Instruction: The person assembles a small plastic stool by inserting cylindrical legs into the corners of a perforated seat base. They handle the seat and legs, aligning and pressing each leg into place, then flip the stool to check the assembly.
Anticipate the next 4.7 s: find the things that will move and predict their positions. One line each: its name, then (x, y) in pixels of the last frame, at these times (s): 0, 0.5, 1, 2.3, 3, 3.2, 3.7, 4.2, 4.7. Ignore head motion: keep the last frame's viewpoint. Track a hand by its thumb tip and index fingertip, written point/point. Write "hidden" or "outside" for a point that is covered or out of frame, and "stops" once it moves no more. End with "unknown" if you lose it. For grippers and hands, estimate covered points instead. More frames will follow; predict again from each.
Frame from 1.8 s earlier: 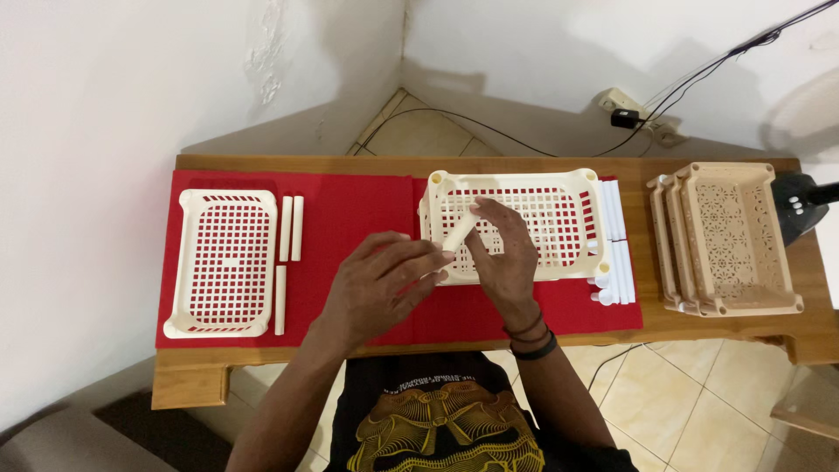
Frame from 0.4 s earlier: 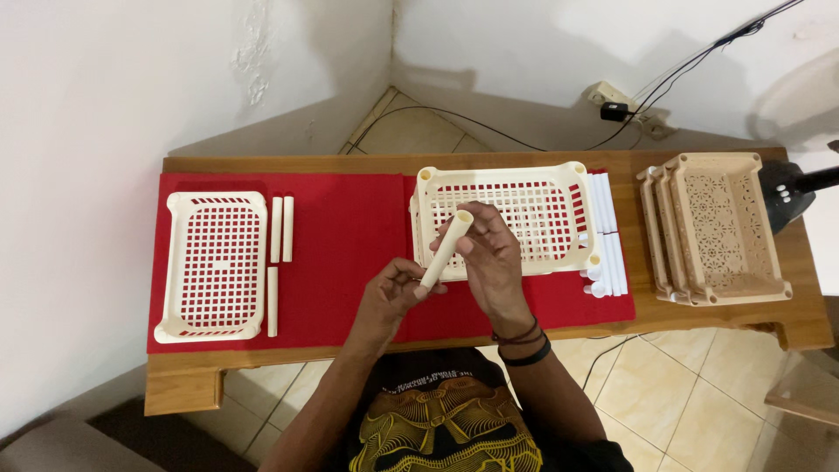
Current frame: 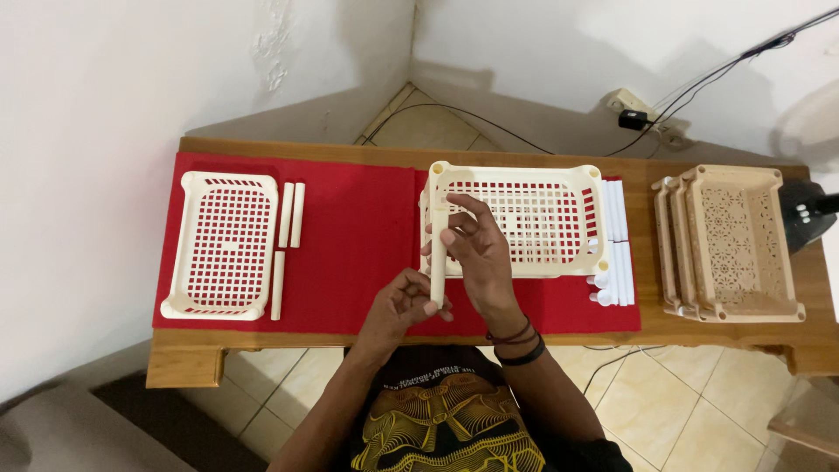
cream cylindrical plastic leg: (438, 256) (431, 270) (391, 282) (288, 289) (299, 286) (299, 286) (293, 295) stops
left hand: (437, 305)/(431, 293) (434, 331)/(422, 288) (400, 346)/(381, 298) (297, 333)/(296, 294) (306, 328)/(308, 292) (305, 326)/(308, 291) (307, 332)/(309, 290) (287, 289)/(275, 256) (254, 271)/(242, 230)
right hand: (445, 235)/(449, 201) (440, 239)/(439, 214) (398, 251)/(397, 227) (297, 272)/(306, 251) (309, 273)/(315, 252) (308, 272)/(316, 251) (308, 271)/(314, 250) (300, 277)/(312, 240) (271, 278)/(291, 231)

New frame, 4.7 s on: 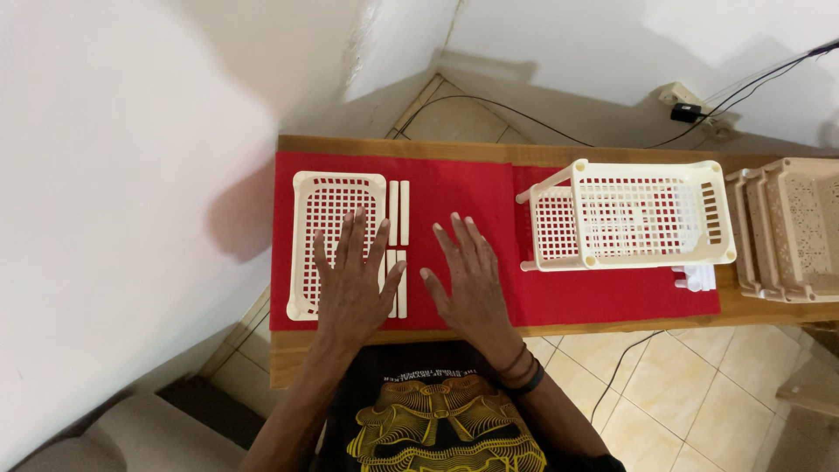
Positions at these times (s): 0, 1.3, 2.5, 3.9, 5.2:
left hand: (401, 264)/(382, 224) (603, 271)/(589, 221) (691, 237)/(677, 197) (650, 244)/(628, 210) (584, 266)/(571, 231)
right hand: (421, 271)/(439, 225) (620, 263)/(649, 217) (706, 238)/(729, 203) (688, 227)/(710, 193) (563, 268)/(590, 218)

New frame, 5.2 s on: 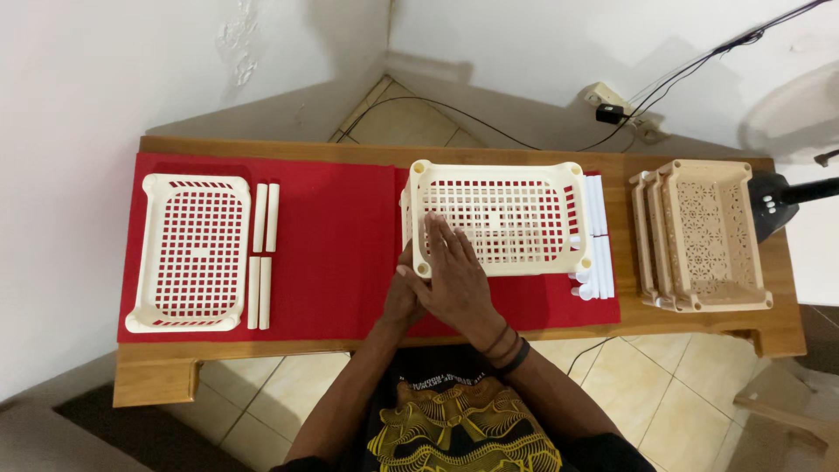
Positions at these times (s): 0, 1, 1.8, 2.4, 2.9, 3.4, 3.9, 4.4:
left hand: (440, 268)/(433, 231) (436, 269)/(438, 260) (428, 284)/(415, 256) (419, 188)/(414, 142) (413, 176)/(413, 140) (404, 171)/(430, 164) (400, 166)/(417, 175) (425, 171)/(443, 174)
right hand: (402, 270)/(434, 216) (407, 264)/(431, 221) (410, 276)/(431, 223) (412, 201)/(432, 146) (403, 182)/(428, 135) (405, 173)/(423, 155) (408, 154)/(426, 143) (411, 163)/(426, 159)

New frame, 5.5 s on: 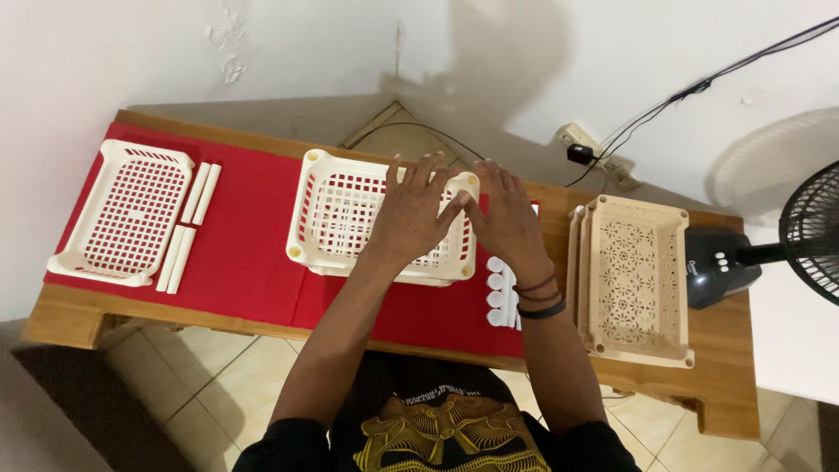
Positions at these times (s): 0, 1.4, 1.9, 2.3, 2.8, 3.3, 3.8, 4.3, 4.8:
left hand: (466, 196)/(454, 169) (467, 288)/(473, 273) (466, 281)/(476, 270) (465, 277)/(473, 275) (471, 282)/(479, 270) (434, 283)/(451, 282) (437, 266)/(430, 246) (441, 210)/(442, 181) (455, 207)/(467, 190)
right hand: (462, 198)/(480, 162) (468, 292)/(473, 269) (463, 290)/(468, 275) (455, 282)/(464, 265) (462, 287)/(466, 269) (477, 222)/(498, 190) (457, 195)/(483, 157) (454, 201)/(483, 163) (468, 202)/(488, 171)

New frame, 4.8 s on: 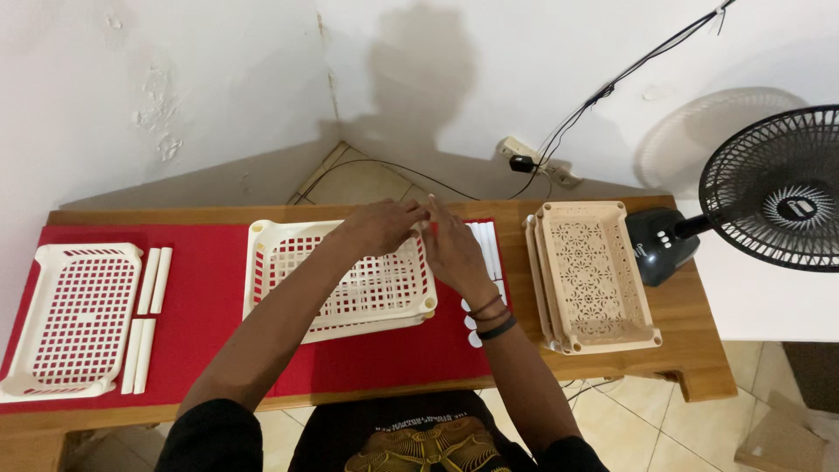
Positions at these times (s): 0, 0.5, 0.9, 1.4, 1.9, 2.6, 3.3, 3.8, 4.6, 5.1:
cream perforated plastic tray: (340, 273) (343, 275) (339, 272) (341, 279) (334, 273) (340, 281) (326, 275) (290, 246) (357, 259) (368, 268)
left hand: (412, 239)/(421, 220) (420, 239)/(427, 213) (418, 236)/(419, 211) (421, 236)/(423, 203) (419, 241)/(424, 203) (424, 211)/(418, 205) (423, 214)/(409, 223) (402, 188)/(389, 193) (432, 192)/(407, 157) (263, 266)/(267, 250)
right hand: (423, 232)/(436, 198) (423, 252)/(426, 211) (411, 246)/(415, 237) (407, 245)/(410, 231) (404, 245)/(404, 233) (410, 234)/(399, 242) (397, 254)/(400, 235) (407, 224)/(414, 227) (435, 258)/(435, 225) (449, 256)/(444, 230)

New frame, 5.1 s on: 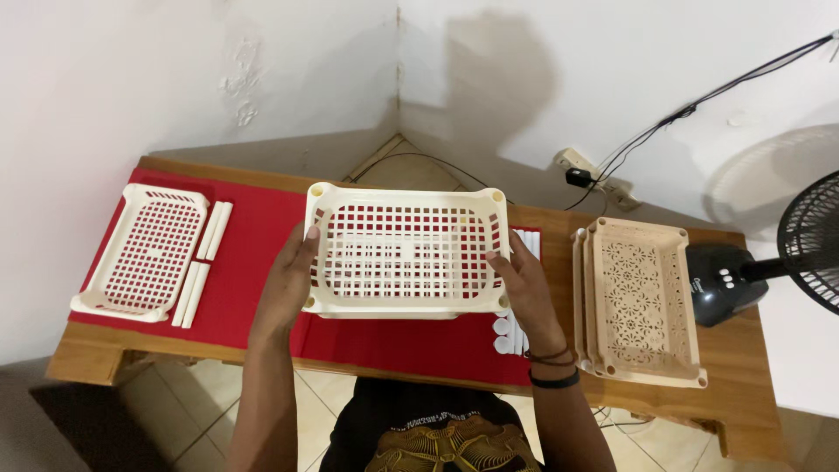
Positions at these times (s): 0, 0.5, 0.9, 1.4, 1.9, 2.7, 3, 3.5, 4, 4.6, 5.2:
cream perforated plastic tray: (408, 250) (398, 250) (392, 250) (391, 241) (394, 225) (396, 260) (402, 267) (401, 275) (398, 280) (375, 274) (294, 275)
left hand: (310, 231)/(315, 219) (295, 226)/(313, 217) (290, 229)/(304, 228) (285, 225)/(292, 216) (273, 234)/(286, 224) (282, 281)/(299, 260) (326, 319)/(307, 255) (354, 360)/(329, 283) (355, 358)/(326, 285) (327, 353)/(304, 276) (233, 301)/(234, 266)
right hand: (488, 254)/(487, 228) (494, 240)/(482, 227) (490, 245)/(492, 231) (488, 250)/(495, 235) (508, 246)/(497, 235) (504, 287)/(502, 268) (501, 298)/(495, 264) (441, 355)/(474, 268) (444, 355)/(471, 268) (415, 354)/(447, 273) (327, 354)/(356, 280)

